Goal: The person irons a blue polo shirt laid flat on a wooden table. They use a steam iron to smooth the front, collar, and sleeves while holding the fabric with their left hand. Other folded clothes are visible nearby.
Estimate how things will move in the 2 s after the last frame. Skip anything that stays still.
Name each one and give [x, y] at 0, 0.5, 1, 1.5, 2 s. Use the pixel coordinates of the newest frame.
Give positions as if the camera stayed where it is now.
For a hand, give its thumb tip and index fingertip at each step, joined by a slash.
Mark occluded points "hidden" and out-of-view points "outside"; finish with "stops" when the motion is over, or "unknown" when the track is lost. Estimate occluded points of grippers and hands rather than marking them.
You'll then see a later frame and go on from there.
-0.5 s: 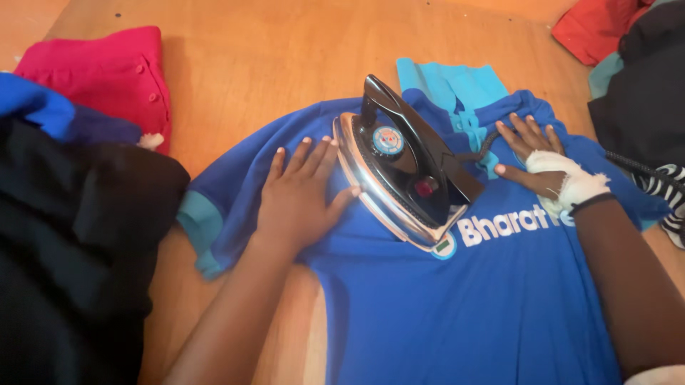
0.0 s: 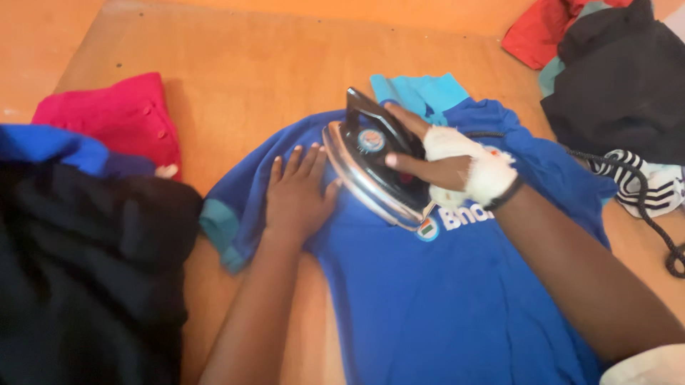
black and chrome clothes iron: [380, 166] [396, 272] [371, 232] [429, 367] [369, 253]
left hand: [339, 181]/[320, 148] [329, 183]/[313, 149] [315, 181]/[319, 161] [319, 182]/[317, 160] [330, 188]/[328, 163]
right hand: [399, 167]/[398, 112] [417, 269]/[416, 208] [375, 218]/[389, 150] [454, 384]/[458, 298] [378, 239]/[391, 167]

